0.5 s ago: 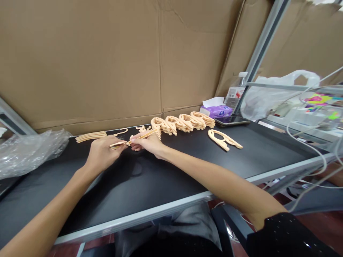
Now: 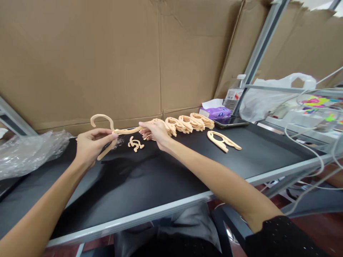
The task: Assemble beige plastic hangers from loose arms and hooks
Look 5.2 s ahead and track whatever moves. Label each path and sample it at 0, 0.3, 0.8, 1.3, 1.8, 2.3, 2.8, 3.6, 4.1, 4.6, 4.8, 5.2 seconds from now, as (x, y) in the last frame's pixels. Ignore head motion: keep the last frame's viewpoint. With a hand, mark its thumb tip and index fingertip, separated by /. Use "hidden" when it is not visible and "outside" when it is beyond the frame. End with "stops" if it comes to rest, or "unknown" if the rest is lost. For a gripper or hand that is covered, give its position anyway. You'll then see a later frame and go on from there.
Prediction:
beige hanger body with hook: (114, 132) (110, 130) (96, 127) (88, 130) (93, 130) (94, 130) (95, 131) (96, 132) (96, 132) (103, 132) (104, 133) (108, 137)
beige notched hanger arm: (137, 145) (137, 145) (137, 145) (137, 145) (137, 145) (137, 145) (137, 146) (136, 145) (135, 144) (134, 145) (132, 145) (138, 135)
left hand: (118, 136)/(114, 133) (113, 132)/(109, 130) (97, 129)/(94, 127) (90, 131)/(87, 131) (95, 132)/(93, 130) (96, 132)/(94, 131) (96, 133)/(95, 131) (96, 134)/(96, 132) (97, 134)/(96, 132) (103, 134)/(102, 133) (105, 135)/(103, 133) (107, 139)/(106, 137)
right hand: (138, 124)/(140, 128) (132, 130)/(139, 139) (137, 144)/(136, 147) (139, 148)/(138, 151) (139, 148)/(139, 150) (139, 148)/(140, 150) (139, 148)/(141, 150) (143, 144)/(140, 145) (137, 147)/(140, 152) (135, 151)/(137, 151) (138, 146)/(139, 148) (144, 133)/(139, 132)

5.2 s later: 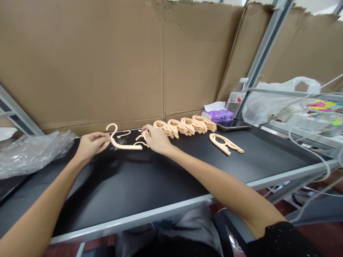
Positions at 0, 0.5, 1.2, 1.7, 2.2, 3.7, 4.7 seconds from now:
beige hanger body with hook: (112, 138) (113, 153) (104, 150) (94, 161) (95, 161) (97, 157) (97, 157)
beige notched hanger arm: (141, 136) (140, 134) (142, 130) (142, 127) (147, 128) (140, 141) (139, 149)
left hand: (111, 140)/(110, 138) (113, 148)/(112, 147) (133, 157)/(131, 156) stops
right hand: (147, 134)/(142, 133) (142, 131)/(136, 133) (144, 131)/(140, 128) (141, 136)/(142, 128) (142, 134)/(144, 133) (135, 148)/(136, 151) (137, 154)/(135, 157)

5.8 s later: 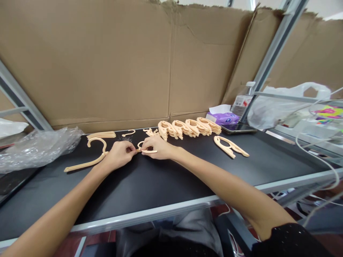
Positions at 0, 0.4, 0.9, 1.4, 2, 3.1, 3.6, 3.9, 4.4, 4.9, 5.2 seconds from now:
beige hanger body with hook: (103, 153) (103, 153) (105, 150) (106, 148) (108, 149) (120, 148) (120, 150) (119, 154) (121, 157) stops
beige notched hanger arm: (147, 151) (148, 149) (149, 144) (148, 143) (144, 137) (148, 130) (155, 132) (163, 145) (165, 162) stops
left hand: (136, 151)/(136, 153) (137, 151)/(136, 153) (138, 151)/(135, 154) (138, 152)/(135, 154) (140, 151)/(140, 151) (105, 128)/(107, 133) (124, 140)/(119, 139) (127, 143)/(122, 141) (115, 144)/(117, 144) stops
right hand: (144, 153)/(143, 155) (143, 152)/(142, 152) (143, 151)/(141, 150) (144, 151)/(142, 152) (143, 145)/(144, 147) (148, 137)/(148, 139) (153, 115)/(152, 132) (157, 119)/(161, 144) (162, 139)/(160, 141) (159, 138)/(156, 135) (153, 132)/(153, 134)

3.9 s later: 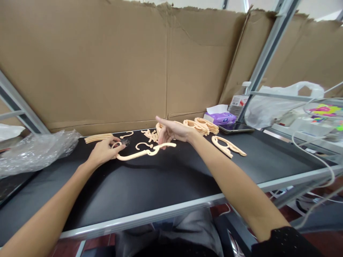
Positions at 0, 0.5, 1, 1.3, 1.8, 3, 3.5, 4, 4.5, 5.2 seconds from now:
beige hanger body with hook: (117, 156) (119, 159) (119, 159) (119, 159) (119, 159) (129, 163) (134, 149) (140, 130) (141, 129) (156, 129)
beige notched hanger arm: (161, 146) (164, 163) (164, 163) (164, 163) (164, 163) (175, 150) (168, 141) (180, 134) (183, 130) hidden
beige notched hanger arm: hidden hidden hidden (147, 134) (137, 133) (109, 135) (110, 135) (125, 143) (124, 142) (126, 138)
left hand: (125, 145)/(120, 143) (113, 146)/(116, 145) (114, 150)/(115, 150) (113, 148)/(115, 148) (128, 138)/(129, 151) (115, 140)/(113, 138) (113, 137)/(112, 138) (133, 148)/(129, 153) (132, 146)/(130, 152) (131, 140)/(129, 142)
right hand: (154, 120)/(159, 145) (160, 141)/(158, 142) (157, 140)/(154, 136) (151, 133)/(151, 135) (148, 125)/(145, 127) (135, 162)/(145, 160) (138, 149)/(142, 151) (144, 132)/(146, 135) (128, 145)/(136, 150) (142, 136)/(142, 139)

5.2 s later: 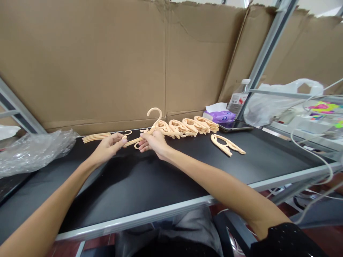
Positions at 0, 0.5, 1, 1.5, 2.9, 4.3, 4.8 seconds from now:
beige hanger body with hook: (154, 128) (148, 130) (148, 133) (148, 134) (149, 129) (150, 131) (153, 132)
beige notched hanger arm: hidden hidden (193, 120) (192, 120) (193, 115) (188, 116) hidden
beige notched hanger arm: (124, 138) (122, 140) (125, 151) (128, 152) (129, 153) stops
left hand: (130, 139)/(128, 141) (128, 143)/(125, 145) (126, 153)/(127, 153) (129, 154)/(130, 154) (129, 156)/(130, 156) stops
right hand: (141, 135)/(141, 138) (137, 138)/(136, 142) (142, 139)/(141, 145) (141, 140)/(141, 147) (144, 137)/(144, 142) (143, 139)/(143, 144) (145, 141)/(146, 144)

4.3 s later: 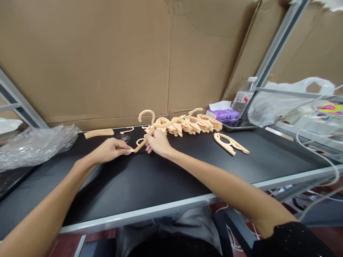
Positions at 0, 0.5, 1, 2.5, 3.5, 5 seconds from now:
beige hanger body with hook: (152, 128) (156, 129) (156, 128) (158, 128) stops

